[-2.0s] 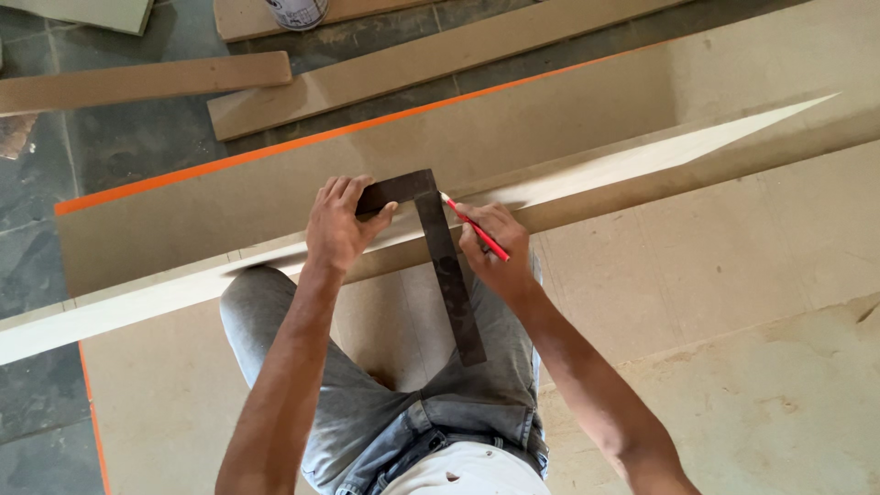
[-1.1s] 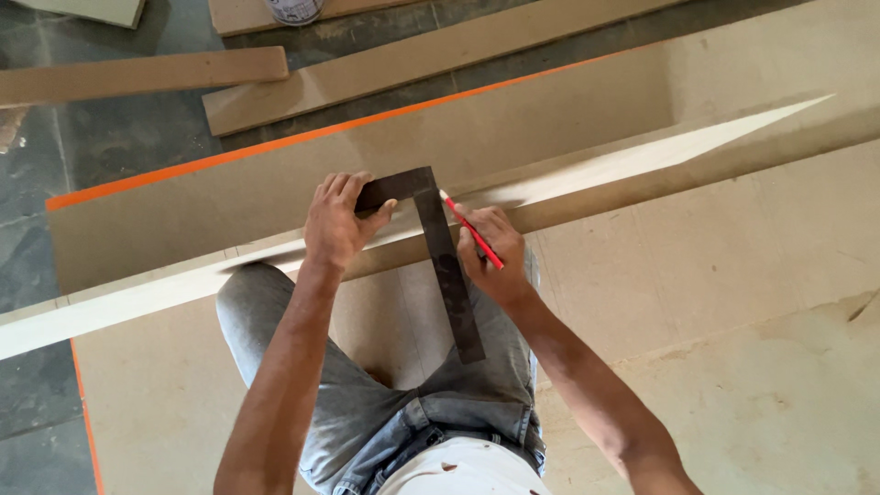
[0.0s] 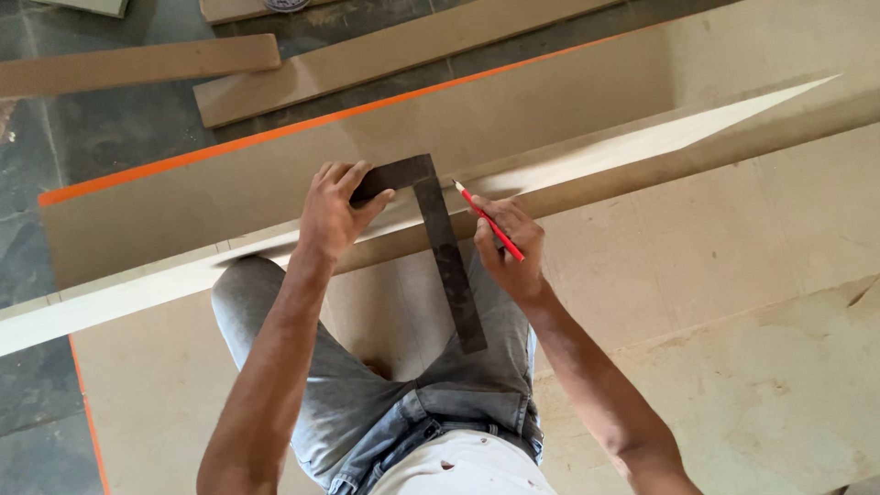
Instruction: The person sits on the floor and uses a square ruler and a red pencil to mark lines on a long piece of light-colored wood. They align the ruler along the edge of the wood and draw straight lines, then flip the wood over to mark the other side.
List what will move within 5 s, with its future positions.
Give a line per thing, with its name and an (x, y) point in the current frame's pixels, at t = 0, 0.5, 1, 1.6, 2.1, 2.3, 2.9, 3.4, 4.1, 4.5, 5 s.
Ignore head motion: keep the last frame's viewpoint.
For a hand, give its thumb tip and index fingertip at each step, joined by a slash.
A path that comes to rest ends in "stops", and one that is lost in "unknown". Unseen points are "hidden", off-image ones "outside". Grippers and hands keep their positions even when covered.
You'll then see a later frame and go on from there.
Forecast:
red pencil: (490, 220) (485, 223) (480, 219) (484, 219) (482, 215) (481, 217) (489, 225) (476, 215) (480, 220) (487, 224) (485, 270)
left hand: (392, 197)/(370, 166) (391, 195)/(375, 164) (392, 195)/(372, 163) (390, 195)/(371, 164) (391, 196)/(371, 166) (391, 195)/(371, 164) (391, 196)/(371, 165) (393, 195)/(372, 165) (396, 194)/(376, 163) (397, 194)/(378, 162) (381, 166)/(360, 172)
right hand: (485, 217)/(476, 197) (481, 220)/(472, 199) (476, 217)/(468, 196) (479, 216)/(469, 197) (477, 211)/(467, 193) (476, 213)/(466, 197) (482, 219)/(470, 201) (473, 212)/(463, 193) (475, 215)/(466, 195) (481, 219)/(471, 201) (461, 251)/(452, 261)

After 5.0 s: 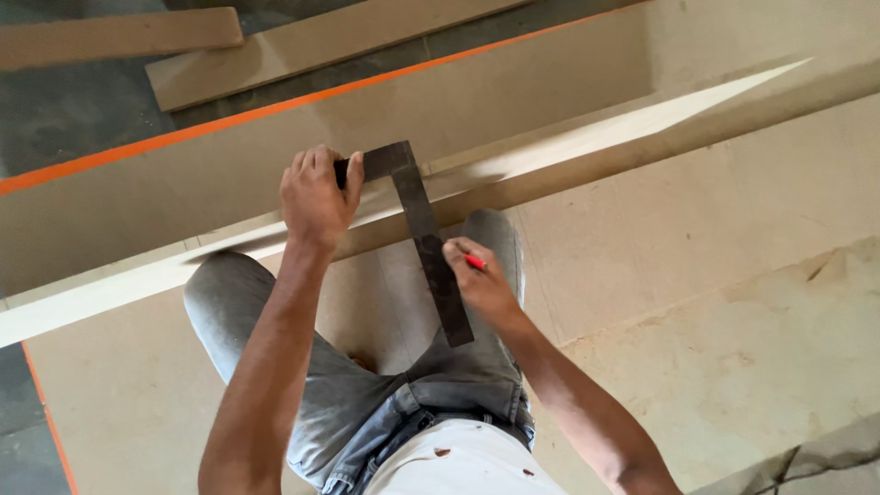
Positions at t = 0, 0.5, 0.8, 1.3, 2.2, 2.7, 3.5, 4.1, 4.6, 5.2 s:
black metal try square: (419, 214) (463, 166) (484, 150) (449, 113) (443, 119) (426, 197) (395, 191) stops
red pencil: (472, 260) (498, 234) (507, 229) (491, 182) (506, 183) (474, 248) (441, 234) (428, 201) (419, 202) (413, 194)
long light-colored wooden board: (378, 201) (378, 201) (378, 201) (196, 250) (189, 267) (218, 239) stops
left hand: (361, 156)/(339, 164) (357, 150)/(315, 116) (350, 169)/(309, 124) (307, 208)/(279, 146) (341, 174)/(310, 165) (360, 201)/(300, 145) (349, 165)/(315, 147) (349, 161)/(315, 144) (350, 167)/(318, 150) (352, 167)/(318, 147)
right hand: (447, 241)/(438, 252) (473, 211)/(463, 228) (484, 203)/(469, 216) (462, 162)/(452, 174) (474, 174)/(458, 185) (449, 239)/(445, 255) (417, 223)/(410, 227) (423, 205)/(423, 179) (416, 204)/(410, 184) (410, 195)/(402, 177)

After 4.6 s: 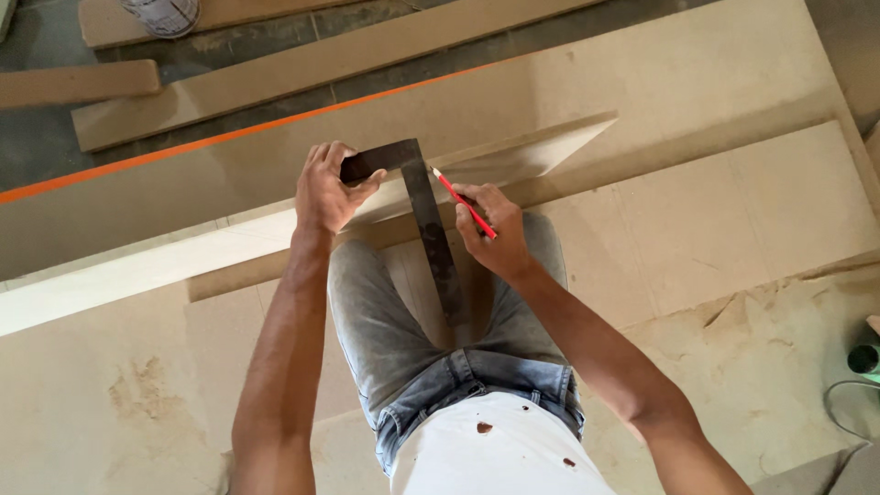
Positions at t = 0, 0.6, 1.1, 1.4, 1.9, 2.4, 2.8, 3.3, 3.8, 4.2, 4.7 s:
red pencil: (465, 203) (458, 197) (466, 200) (459, 199) (453, 200) (457, 196) (462, 220) (491, 213) (477, 206) stops
left hand: (381, 176)/(352, 157) (381, 177)/(351, 156) (379, 177)/(350, 156) (378, 175)/(349, 154) (377, 175)/(348, 154) (375, 173)/(347, 152) (373, 174)/(343, 151) (387, 181)/(370, 150) (384, 179)/(369, 148) (380, 180)/(367, 149) (376, 177)/(361, 146)
right hand: (462, 205)/(458, 187) (456, 198)/(450, 181) (464, 200)/(455, 185) (454, 199)/(449, 183) (452, 199)/(446, 183) (454, 194)/(448, 179) (454, 214)/(447, 201) (488, 212)/(483, 195) (474, 207)/(469, 191) (469, 203)/(463, 186) (469, 201)/(463, 185)

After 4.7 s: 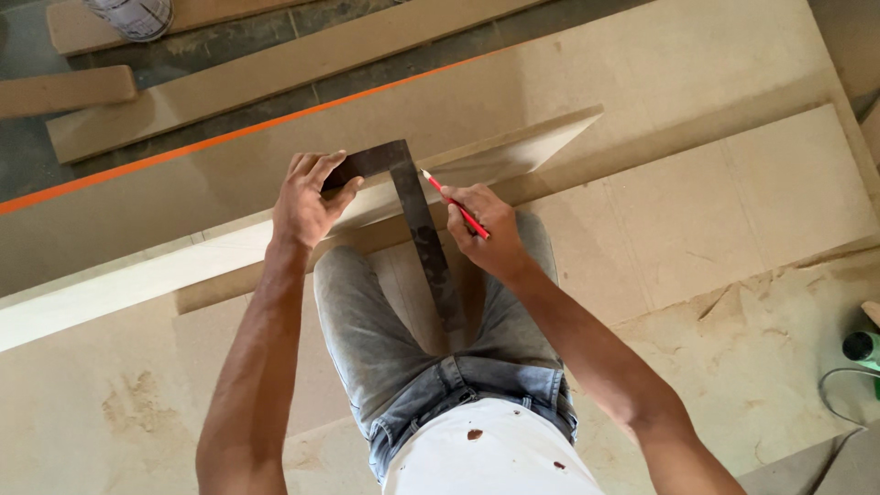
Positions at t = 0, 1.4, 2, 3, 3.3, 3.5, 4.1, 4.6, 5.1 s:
red pencil: (457, 205) (445, 200) (449, 204) (449, 197) (455, 208) (458, 193) (444, 198) (457, 214) (416, 266)
left hand: (360, 183)/(343, 153) (356, 183)/(341, 154) (356, 182)/(339, 154) (357, 181)/(340, 153) (358, 181)/(341, 153) (358, 180)/(341, 153) (357, 180)/(340, 151) (353, 178)/(335, 150) (347, 161)/(327, 175)
right hand: (452, 205)/(446, 189) (442, 202)/(435, 184) (446, 204)/(440, 190) (445, 196)/(438, 181) (451, 201)/(441, 189) (456, 193)/(447, 179) (441, 201)/(435, 182) (456, 214)/(449, 195) (412, 254)/(400, 270)

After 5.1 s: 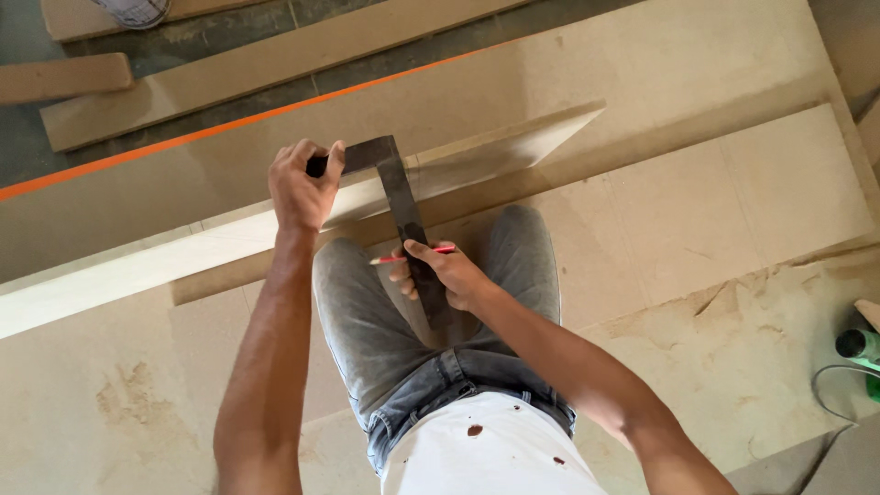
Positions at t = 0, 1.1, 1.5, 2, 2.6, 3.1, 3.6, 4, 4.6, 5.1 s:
black metal try square: (401, 203) (600, 258) (585, 296) (589, 325) stops
red pencil: (414, 254) (613, 308) (611, 316) (563, 125) (463, 124) (484, 119) (470, 109) (450, 109) stops
long light-colored wooden board: (181, 252) (149, 277) (147, 278) (183, 269) (155, 279) (120, 299) (130, 294) (149, 274) (127, 282) (131, 269)
left hand: (344, 149)/(324, 163) (362, 179)/(344, 154) (353, 180)/(337, 165) (364, 184)/(347, 170) (360, 190)/(346, 174) (375, 172)/(355, 158) (369, 174)/(352, 158) (475, 345)/(455, 260) (484, 382)/(476, 300) (352, 186)/(305, 146)
right hand: (410, 241)/(398, 259) (590, 291)/(609, 296) (576, 309)/(607, 303) (550, 147)/(546, 125) (455, 147)/(451, 136) (486, 134)/(476, 129) (464, 130)/(463, 127) (442, 123)/(436, 115) stops

